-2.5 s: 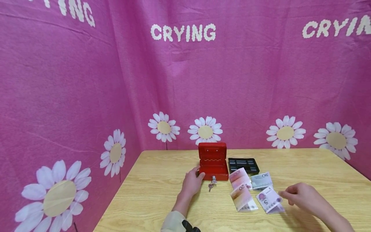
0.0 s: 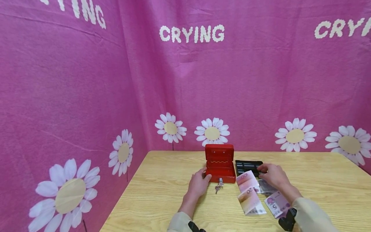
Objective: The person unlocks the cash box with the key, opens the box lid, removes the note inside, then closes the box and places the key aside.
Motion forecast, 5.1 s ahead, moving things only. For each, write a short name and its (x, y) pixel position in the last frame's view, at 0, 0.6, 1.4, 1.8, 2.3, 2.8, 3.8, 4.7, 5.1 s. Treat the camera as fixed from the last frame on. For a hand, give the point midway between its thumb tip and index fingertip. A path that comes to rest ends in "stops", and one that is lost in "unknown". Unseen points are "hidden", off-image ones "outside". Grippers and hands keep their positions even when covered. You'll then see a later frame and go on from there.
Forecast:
black plastic coin tray: (250, 168) (250, 167) (250, 164) (249, 162) (249, 164) (243, 165) (221, 168) stops
right hand: (259, 170) (259, 171) (259, 167) (259, 165) (259, 167) (254, 168) (232, 168) (228, 171) (227, 171)

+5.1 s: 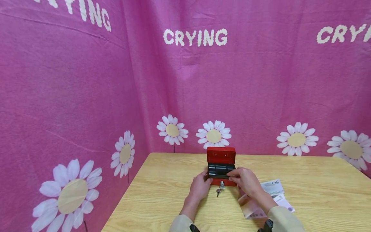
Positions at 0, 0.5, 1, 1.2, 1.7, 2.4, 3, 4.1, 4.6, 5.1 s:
left hand: (211, 170) (211, 170) (212, 169) (212, 170) (212, 173) (213, 174) (213, 176) (211, 154) (211, 159) (210, 167)
right hand: (228, 174) (229, 174) (233, 172) (234, 174) (234, 175) (235, 176) (235, 176) (235, 155) (236, 159) (237, 170)

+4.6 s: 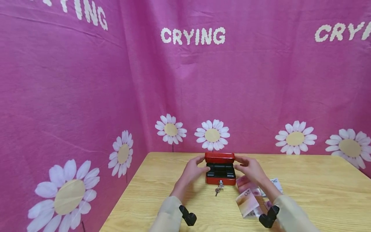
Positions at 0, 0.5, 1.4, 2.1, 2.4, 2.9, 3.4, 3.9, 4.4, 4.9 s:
left hand: (209, 159) (209, 166) (208, 173) (208, 173) (208, 173) (208, 174) (209, 174) (210, 172) stops
right hand: (234, 159) (235, 169) (235, 174) (224, 175) (223, 180) (224, 184) (223, 183) stops

